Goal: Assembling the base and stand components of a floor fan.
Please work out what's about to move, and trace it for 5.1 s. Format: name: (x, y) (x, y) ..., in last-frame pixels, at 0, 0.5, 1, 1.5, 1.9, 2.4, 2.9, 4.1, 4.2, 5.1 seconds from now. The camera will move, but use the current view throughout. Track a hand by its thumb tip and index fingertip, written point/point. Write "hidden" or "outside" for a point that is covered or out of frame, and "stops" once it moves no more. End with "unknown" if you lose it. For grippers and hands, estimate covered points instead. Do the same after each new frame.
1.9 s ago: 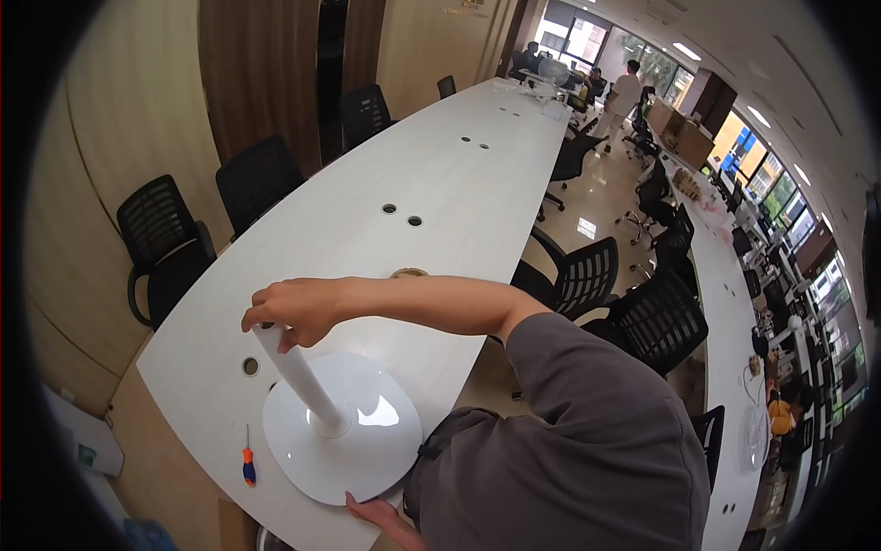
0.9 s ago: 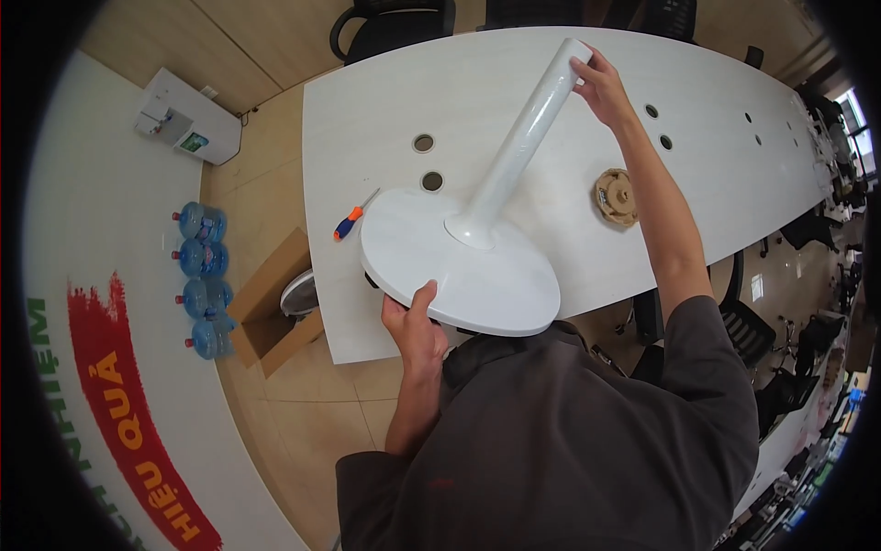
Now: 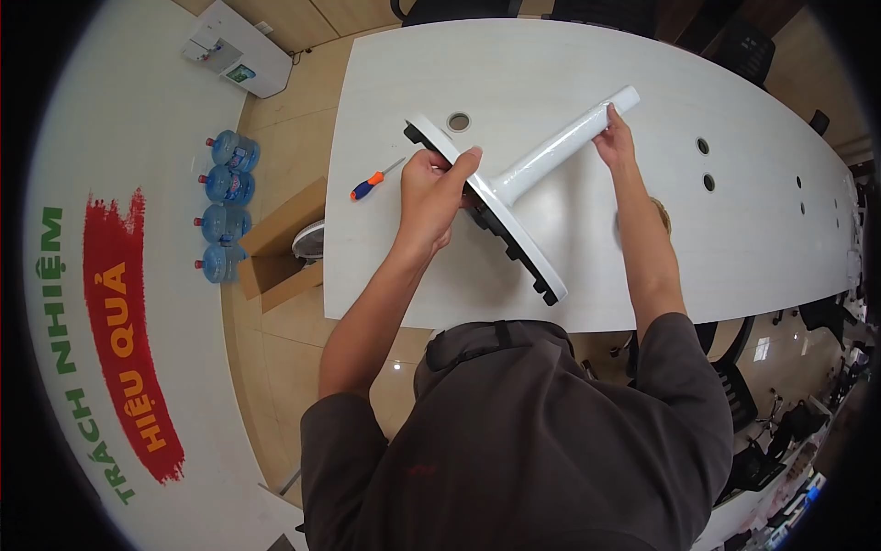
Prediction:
white fan stand with round base and pole: (493, 198) (500, 184) (499, 179) (494, 189) (497, 208) (479, 225) (504, 228) (516, 218) (518, 217) (490, 228)
left hand: (476, 150)/(461, 162) (468, 115)/(455, 136) (471, 116)/(454, 134) (463, 143)/(451, 166) (467, 173)/(451, 189) (451, 196)/(441, 210) (479, 204)/(465, 219) (466, 227)/(470, 234) (467, 227)/(470, 237) (442, 228)/(445, 221)
right hand: (611, 104)/(602, 104) (582, 108)/(584, 108) (593, 112)/(596, 113) (599, 121)/(606, 121) (602, 145)/(610, 143) (580, 176)/(584, 173) (543, 200)/(549, 193) (546, 201)/(549, 196) (546, 201)/(549, 196) (536, 202)/(541, 198)

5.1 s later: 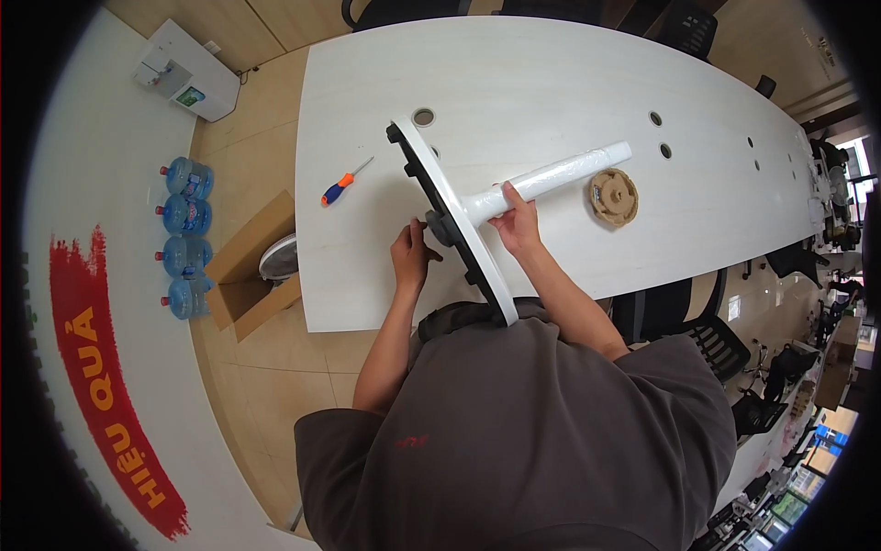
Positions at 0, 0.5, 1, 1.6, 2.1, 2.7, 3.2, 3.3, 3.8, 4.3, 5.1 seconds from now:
white fan stand with round base and pole: (465, 216) (484, 206) (482, 208) (479, 209) (468, 213) (439, 216) (449, 218) (438, 227) (450, 221) (443, 226) (437, 232)
left hand: (418, 222)/(418, 216) (453, 231)/(438, 207) (438, 220)/(433, 209) (450, 241)/(432, 205) (439, 231)/(434, 214) (401, 223)/(408, 212) (425, 231)/(428, 219) (425, 238)/(427, 227) (438, 240)/(427, 205) (430, 248)/(425, 234) (434, 264)/(423, 249)
right hand: (507, 185)/(510, 182) (511, 185)/(515, 181) (512, 186)/(517, 182) (511, 186)/(516, 182) (506, 185)/(510, 181) (484, 182)/(494, 180) (500, 183)/(504, 181) (496, 187)/(501, 181) (502, 183)/(507, 178) (505, 185)/(494, 187) (492, 180)/(490, 181)

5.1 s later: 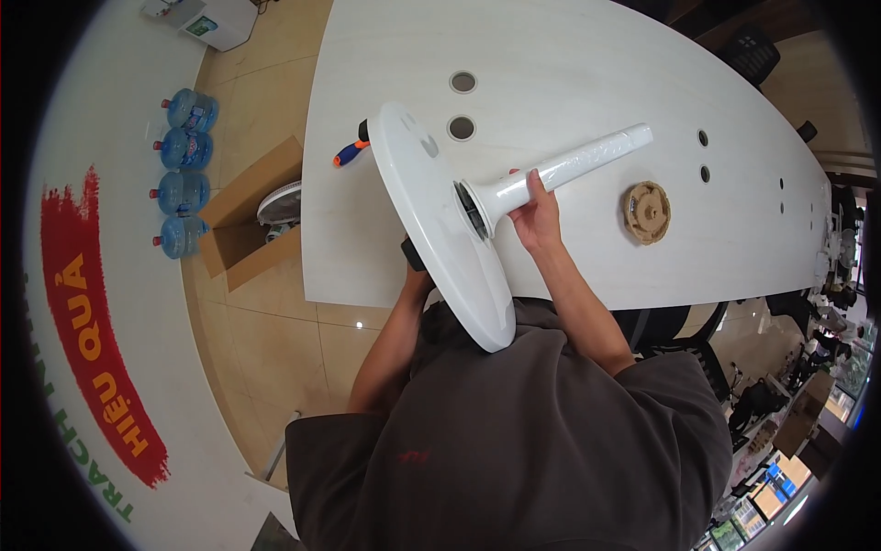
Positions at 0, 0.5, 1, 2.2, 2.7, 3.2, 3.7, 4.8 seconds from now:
white fan stand with round base and pole: (461, 214) (482, 200) (529, 189) (504, 194) (494, 193) (499, 193) (499, 194) (512, 191)
dark plastic locking nut: hidden (455, 215) (475, 200) (468, 204) stops
left hand: (451, 245)/(441, 226) (469, 224)/(459, 190) (484, 220)/(468, 186) (474, 224)/(464, 189) (461, 211)/(449, 195) (479, 226)/(460, 191) (476, 228)/(457, 190) (471, 224)/(472, 192)
right hand: (535, 173)/(530, 169) (545, 170)/(541, 167) stops

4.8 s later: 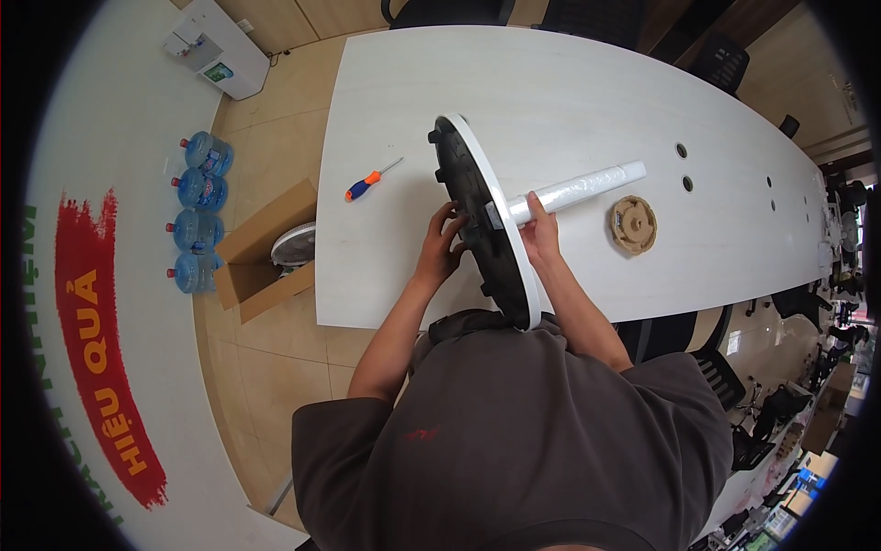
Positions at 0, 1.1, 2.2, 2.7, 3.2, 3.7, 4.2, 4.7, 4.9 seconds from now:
left hand: (469, 247)/(468, 215) (470, 241)/(459, 212) (440, 227)/(449, 228) (433, 228)/(449, 239) (439, 223)/(451, 230) (440, 217)/(455, 221) (438, 228)/(454, 244) (442, 230)/(457, 240) (443, 224)/(455, 236)

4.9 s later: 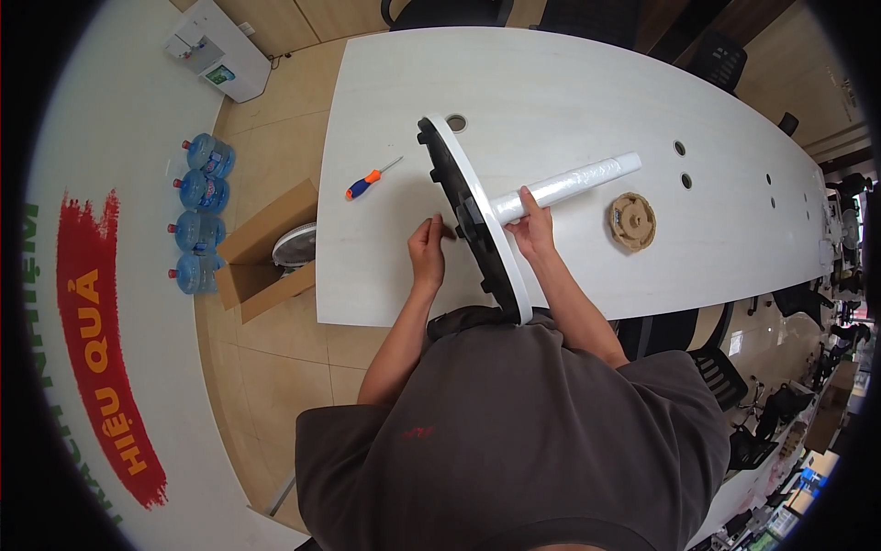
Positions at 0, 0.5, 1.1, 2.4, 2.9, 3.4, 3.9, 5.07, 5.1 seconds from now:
white fan stand with round base and pole: (487, 212) (488, 211) (490, 209) (486, 211) (486, 203) (479, 168) (486, 165) stops
dark plastic locking nut: (463, 223) (463, 221) (463, 220) (461, 222) (462, 210) (461, 171) stops
left hand: (441, 222)/(452, 234) (454, 217)/(448, 203) (469, 231)/(463, 211) (460, 228)/(456, 210) (465, 208)/(468, 201) (466, 168)/(465, 152) (466, 168)/(457, 150) (470, 156)/(467, 174) (470, 157)/(467, 172)
right hand: (522, 192)/(529, 188) (521, 191)/(528, 187) (521, 190)/(527, 186) (520, 187)/(525, 185) (522, 183)/(525, 181) (523, 149)/(529, 148) stops

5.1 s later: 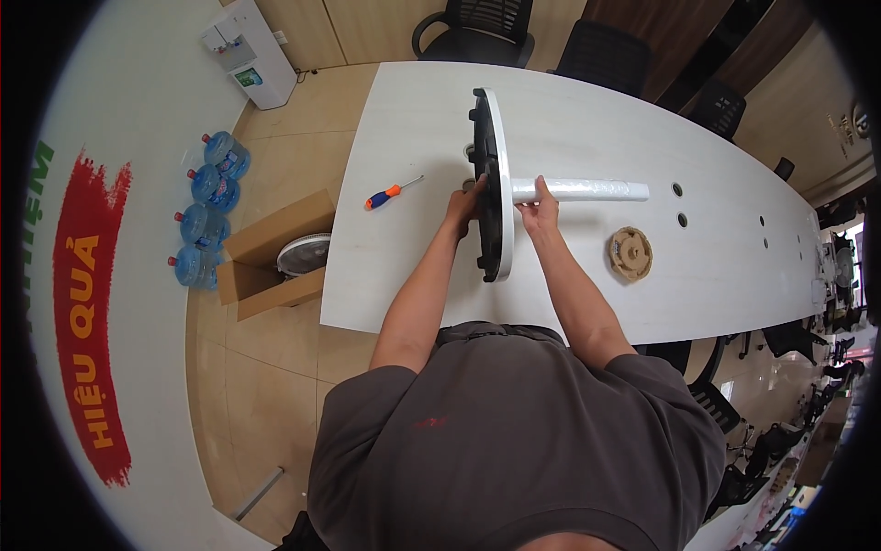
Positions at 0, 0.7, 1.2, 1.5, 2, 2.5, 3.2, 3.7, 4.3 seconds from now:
white fan stand with round base and pole: (502, 190) (506, 189) (511, 192) (502, 190) (514, 193) (507, 192) (518, 193) stops
left hand: (489, 182)/(483, 197) (484, 180)/(485, 202) (489, 204)/(477, 179) (483, 182)/(486, 191) (494, 206)/(482, 177) (486, 182)/(494, 203) (493, 202)/(490, 190) (495, 214)/(486, 185) (492, 190)/(488, 198)

